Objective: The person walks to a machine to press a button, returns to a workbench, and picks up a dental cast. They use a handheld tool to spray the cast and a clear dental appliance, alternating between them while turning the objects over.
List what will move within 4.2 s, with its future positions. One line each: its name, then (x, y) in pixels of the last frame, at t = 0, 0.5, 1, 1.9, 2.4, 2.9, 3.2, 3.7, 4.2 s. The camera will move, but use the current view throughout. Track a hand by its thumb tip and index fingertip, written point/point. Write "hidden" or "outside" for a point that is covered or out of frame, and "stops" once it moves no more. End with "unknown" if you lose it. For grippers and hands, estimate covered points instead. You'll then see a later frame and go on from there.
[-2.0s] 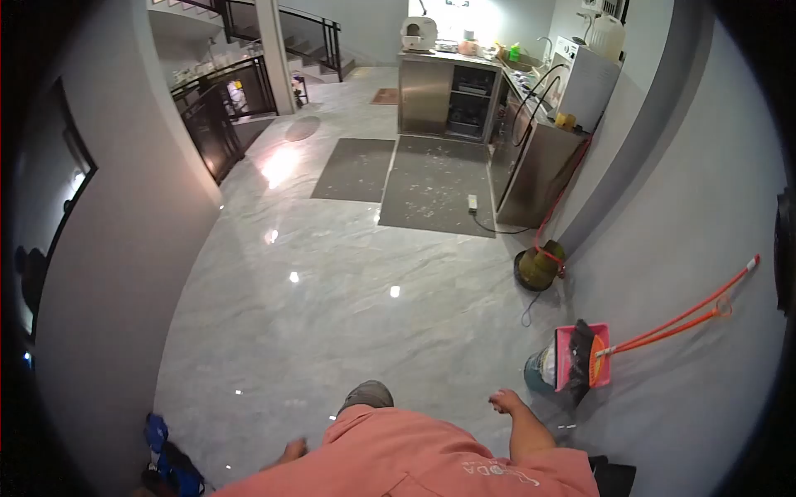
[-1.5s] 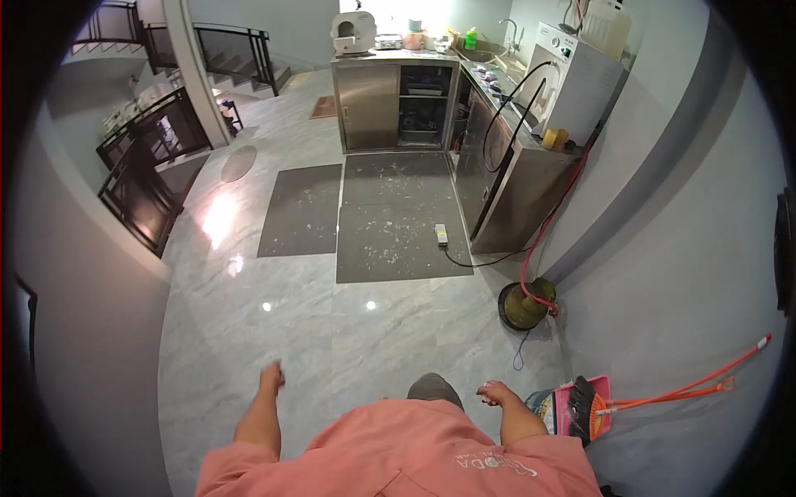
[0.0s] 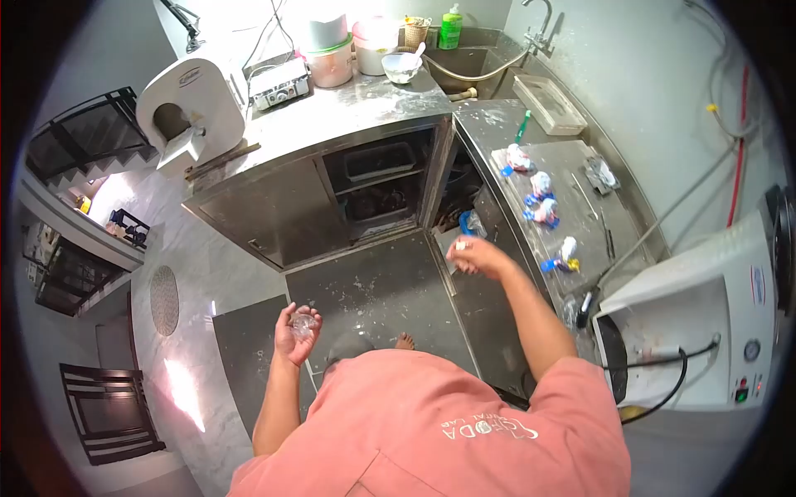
pink dental arch cast: (461, 246) (495, 134) (496, 131) (509, 133) (509, 133) hidden hidden hidden hidden
clear dental appliance: (302, 327) (367, 155) hidden hidden (466, 100) hidden hidden hidden hidden
left hand: (290, 302)/(301, 309) (375, 139)/(378, 149) (461, 109)/(456, 108) (486, 117)/(486, 94) (405, 113)/(408, 96) (289, 335)/(294, 336) (220, 331)/(234, 329) (156, 331)/(171, 333) (112, 308)/(119, 313)
right hand: (449, 255)/(451, 256) (483, 134)/(486, 131) (487, 123)/(489, 114) (507, 104)/(510, 104) (486, 89)/(487, 86) (321, 246)/(337, 247) (237, 300)/(253, 297) (165, 294)/(170, 293) (199, 211)/(204, 212)

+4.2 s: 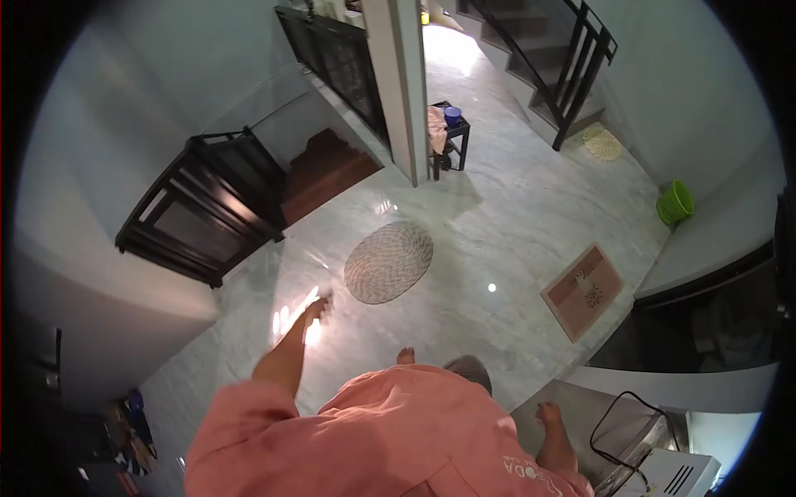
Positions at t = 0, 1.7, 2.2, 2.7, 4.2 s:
left hand: (330, 294)/(331, 298) (460, 141)/(461, 149) (423, 63)/(424, 68) (512, 107)/(513, 112) (574, 139)/(571, 142)
right hand: (536, 404)/(536, 405) (516, 71)/(516, 74) (418, 29)/(419, 36) (376, 23)/(373, 29) (462, 133)/(461, 135)

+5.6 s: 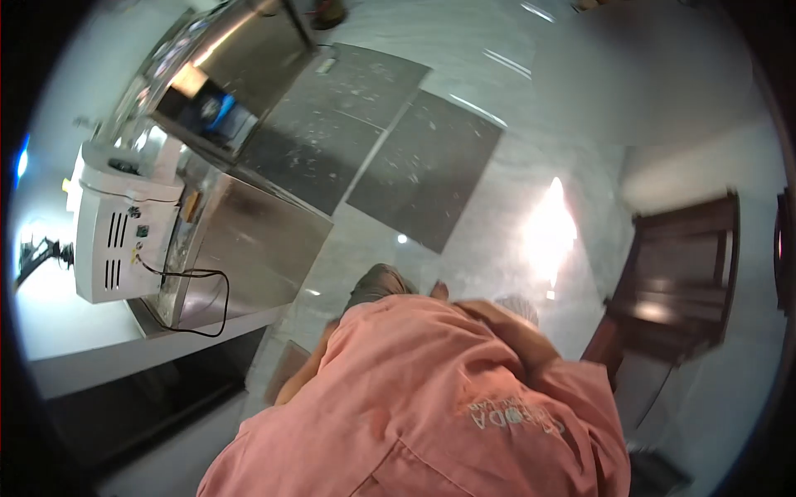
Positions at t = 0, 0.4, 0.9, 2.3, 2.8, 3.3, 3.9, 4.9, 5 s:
left hand: (347, 316)/(344, 312) (338, 232)/(341, 240) (287, 86)/(286, 96) (213, 103)/(215, 115) (151, 91)/(164, 89) (126, 110)/(130, 109) (134, 86)/(135, 86) (131, 123)/(133, 123) (136, 118)/(138, 118)
right hand: (439, 297)/(443, 291) (424, 178)/(423, 186) (382, 45)/(379, 51) (214, 49)/(217, 50) (157, 74)/(148, 80) (154, 64)/(151, 65) outside outside outside

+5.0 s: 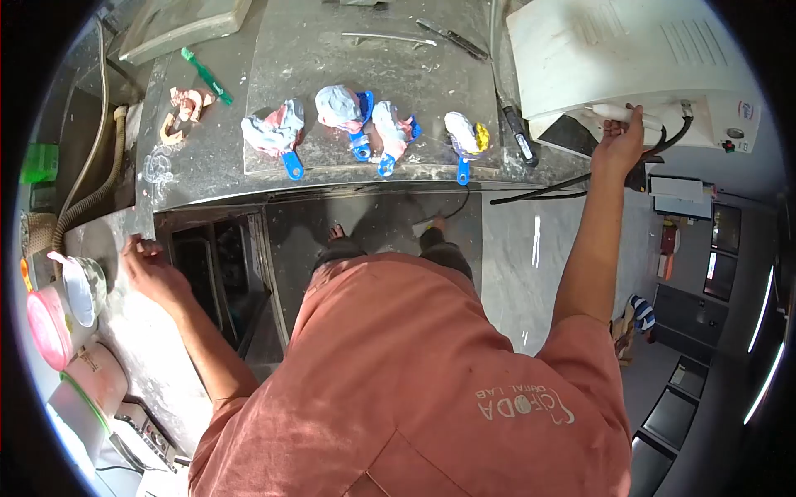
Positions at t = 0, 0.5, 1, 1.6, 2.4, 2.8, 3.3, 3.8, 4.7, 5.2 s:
pink dental arch cast: (188, 102) (188, 102) (188, 102) (133, 95) (114, 159) (107, 160) (77, 182) (72, 222) (91, 213) (88, 221)
white steam gun with black hose: (623, 116) (537, 194) (453, 157) (367, 98) (179, 107) (127, 122) (149, 129) (128, 294) (120, 320) (117, 322)
left hand: (130, 245)/(137, 237) (132, 230)/(152, 237) (170, 112)/(170, 90) (112, 117)/(112, 107) (96, 237)/(89, 193) (98, 235)/(124, 186) (83, 243)/(93, 212) (84, 265)/(92, 248) (104, 259)/(90, 253) (101, 264)/(84, 261)
right hand: (640, 110)/(629, 108) (568, 188)/(520, 151) (440, 173)/(435, 125) (342, 99)/(348, 55) (129, 187)/(141, 93) (83, 203)/(103, 93) (115, 148)/(126, 69) (119, 303)/(89, 270) (108, 329)/(80, 291) (106, 333)/(80, 296)

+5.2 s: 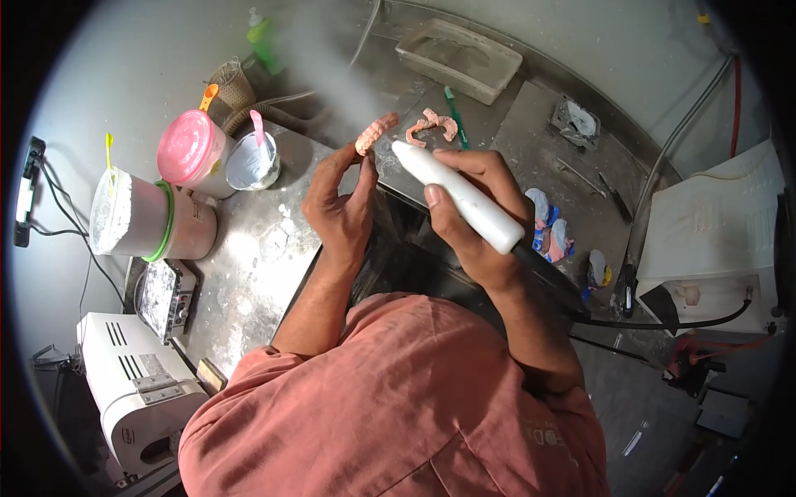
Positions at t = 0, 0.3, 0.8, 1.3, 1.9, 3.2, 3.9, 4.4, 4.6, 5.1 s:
pink dental arch cast: (374, 132) (371, 131) (391, 132) (405, 144) (421, 168) (398, 168) (405, 171) (394, 160) (387, 156) (403, 147)
white steam gun with black hose: (458, 196) (463, 192) (459, 200) (497, 169) (489, 174) (485, 228) (491, 227) (497, 236) (493, 239) (475, 237)
left hand: (369, 162)/(360, 147) (368, 163)/(358, 147) (386, 165)/(396, 163) (388, 177)/(394, 163) (418, 189)/(427, 163) (374, 194)/(379, 180) (380, 198)/(385, 185) (372, 193)/(374, 179) (367, 186)/(371, 172) (393, 186)/(382, 167)
right hand: (429, 192)/(443, 161) (435, 184)/(451, 156) (432, 192)/(453, 165) (462, 169)/(479, 138) (441, 191)/(465, 141) (464, 212)/(461, 183) (468, 213)/(466, 180) (476, 219)/(470, 188) (473, 224)/(469, 190) (449, 221)/(459, 188)

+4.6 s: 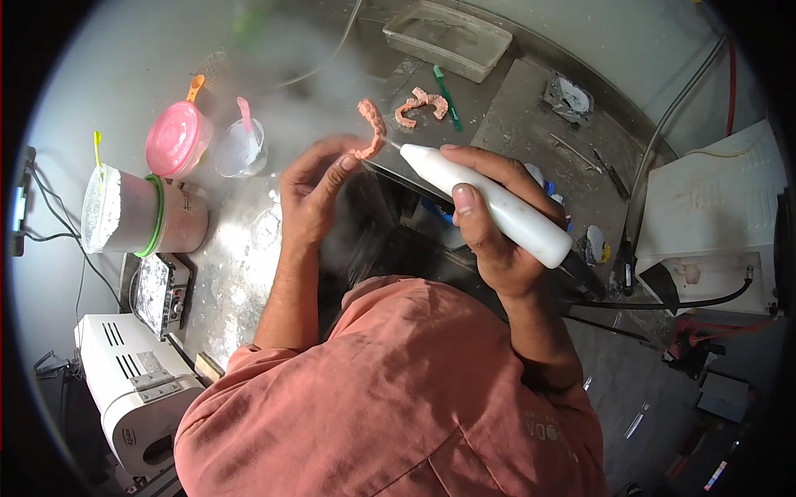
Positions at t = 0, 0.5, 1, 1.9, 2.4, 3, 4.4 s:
pink dental arch cast: (374, 130) (390, 119) (389, 111) (383, 112) (371, 113) (425, 152) (466, 151)
pink dental arch cast: (435, 101) (435, 101) (435, 101) (435, 101) (435, 101) (435, 101) (495, 103)
white steam gun with black hose: (486, 204) (467, 203) (457, 194) (462, 188) (519, 184) (564, 183) (594, 209)
left hand: (355, 161)/(358, 147) (380, 158)/(369, 139) (388, 157)/(378, 137) (377, 153)/(367, 136) (365, 153)/(353, 142) (414, 163)/(408, 156) (475, 106)/(478, 88)
right hand: (464, 189)/(458, 154) (439, 188)/(448, 153) (425, 182)/(435, 141) (432, 175)/(439, 137) unknown

